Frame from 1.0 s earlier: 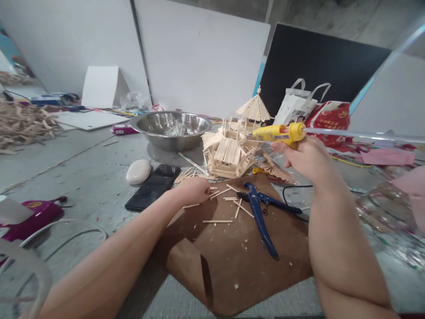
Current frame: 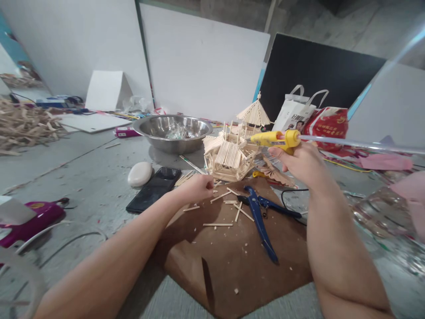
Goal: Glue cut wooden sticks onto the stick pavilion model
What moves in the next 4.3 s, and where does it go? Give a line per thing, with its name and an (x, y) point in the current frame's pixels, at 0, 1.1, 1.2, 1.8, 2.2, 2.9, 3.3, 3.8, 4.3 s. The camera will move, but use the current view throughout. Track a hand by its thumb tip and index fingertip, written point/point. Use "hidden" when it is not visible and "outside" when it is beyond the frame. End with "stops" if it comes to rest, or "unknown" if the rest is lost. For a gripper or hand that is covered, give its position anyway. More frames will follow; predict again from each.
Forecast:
yellow hot glue gun: (279, 140) (285, 135) (278, 137) (265, 139) (269, 139) (265, 140) stops
short wooden stick: (215, 185) (252, 170) (259, 166) (253, 164) (255, 163) (245, 166) stops
left hand: (209, 192)/(210, 192) (259, 179)/(255, 188) (263, 175)/(261, 185) (260, 168)/(254, 179) (255, 172)/(253, 178) (245, 172)/(246, 175) (242, 169)/(244, 172) stops
right hand: (270, 149)/(274, 155) (270, 146)/(269, 146) (264, 150)/(264, 147) (256, 157)/(255, 150) (257, 153)/(260, 146) (254, 151)/(257, 147) stops

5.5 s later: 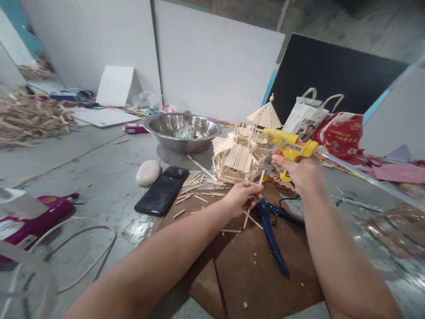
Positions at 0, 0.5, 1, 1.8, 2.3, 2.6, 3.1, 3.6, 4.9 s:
yellow hot glue gun: (292, 146) (299, 145) (297, 146) (308, 154) (302, 177) (299, 189) stops
short wooden stick: (261, 178) (221, 194) hidden hidden hidden hidden hidden hidden hidden
short wooden stick: hidden hidden hidden hidden (192, 161) (190, 157) (193, 158) (194, 155) (230, 182)
short wooden stick: hidden hidden hidden hidden hidden hidden hidden (198, 169) (235, 180)
left hand: (264, 186)/(260, 190) (215, 198)/(215, 199) (187, 185)/(187, 186) (190, 179)/(188, 182) (188, 168)/(188, 171) (187, 165)/(188, 169) (189, 166)/(191, 169) (195, 164)/(196, 166) (231, 191)/(231, 193)
right hand: (274, 156)/(276, 151) (279, 156)/(281, 150) (277, 157)/(283, 147) (297, 160)/(300, 160) unknown

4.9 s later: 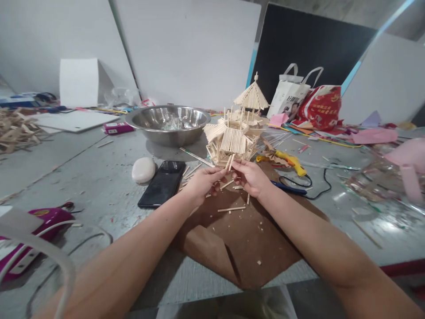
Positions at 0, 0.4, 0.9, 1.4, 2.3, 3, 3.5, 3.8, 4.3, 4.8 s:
short wooden stick: (228, 164) (229, 165) (223, 169) (221, 172) (223, 165) (213, 172) (218, 169) (220, 169) (221, 169) (222, 164)
short wooden stick: (232, 162) (231, 164) (226, 169) (224, 171) (226, 166) hidden hidden hidden hidden hidden
left hand: (230, 172)/(230, 175) (231, 174)/(233, 178) (231, 178)/(232, 184) (227, 183)/(228, 190) (226, 168)/(227, 170) (216, 178)/(214, 183) (222, 173)/(222, 176) (226, 172)/(227, 175) (227, 172)/(226, 173) unknown
right hand: (230, 164)/(232, 166) (230, 166)/(231, 168) (226, 171)/(222, 168) (222, 176)/(220, 175) (225, 174)/(221, 172) (222, 180)/(220, 183) (224, 174)/(224, 175) (222, 177)/(223, 177) (224, 177)/(223, 177) (232, 171)/(230, 172)

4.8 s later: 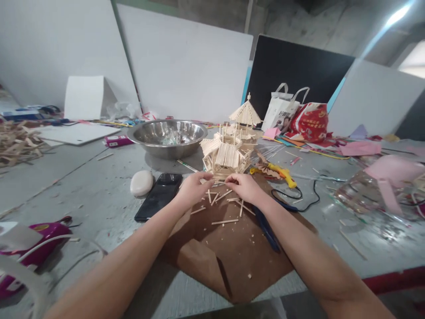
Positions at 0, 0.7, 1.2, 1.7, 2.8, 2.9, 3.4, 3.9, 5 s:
yellow hot glue gun: (282, 174) (282, 174) (282, 174) (282, 174) (278, 170) (278, 170) (280, 172) (288, 167) (293, 135)
short wooden stick: (218, 178) (243, 167) stops
right hand: (227, 185)/(225, 185) (249, 163)/(246, 160) (266, 165)/(265, 168) (267, 175)/(266, 177) (278, 172)/(278, 174) (280, 172)/(280, 174) (282, 173)/(287, 175) (285, 168)/(285, 171) (282, 141)/(281, 139)

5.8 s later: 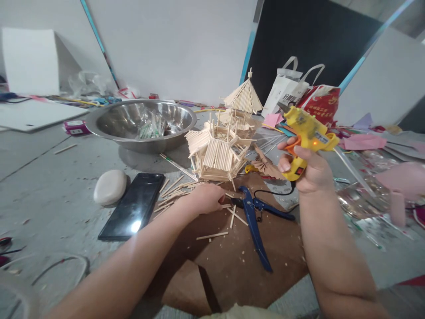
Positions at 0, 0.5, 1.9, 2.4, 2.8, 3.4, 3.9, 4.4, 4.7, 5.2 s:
short wooden stick: hidden hidden hidden hidden hidden hidden (234, 179) (233, 168) (238, 167) (238, 166)
left hand: (222, 208)/(223, 207) (224, 211)/(223, 214) (180, 193)/(178, 189) (172, 190)/(174, 190) (174, 191)/(177, 188) (177, 196)/(180, 198) (235, 186)/(233, 187) (234, 174)/(236, 178) (234, 172)/(236, 174) (233, 171)/(234, 174)
right hand: (296, 149)/(295, 144) (292, 152)/(290, 147) (292, 153)/(289, 150) (292, 153)/(289, 149) (292, 153)/(289, 149) (294, 152)/(291, 149) (293, 151)/(290, 147) (292, 150)/(289, 146) (290, 150)/(287, 147) (287, 152)/(284, 149)

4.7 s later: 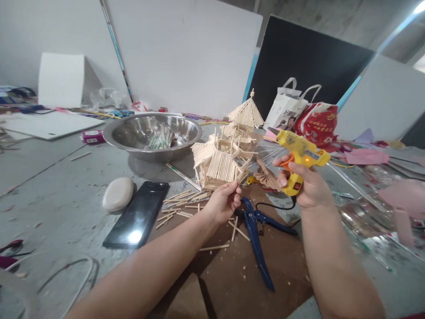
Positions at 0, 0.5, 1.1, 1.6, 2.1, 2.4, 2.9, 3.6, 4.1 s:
left hand: (238, 183)/(240, 185) (237, 182)/(237, 185) (238, 183)/(238, 186) (238, 186)/(237, 192) (205, 211)/(204, 213) (182, 206)/(185, 208) (180, 216)/(185, 216) (185, 209)/(185, 213) (174, 206)/(176, 207)

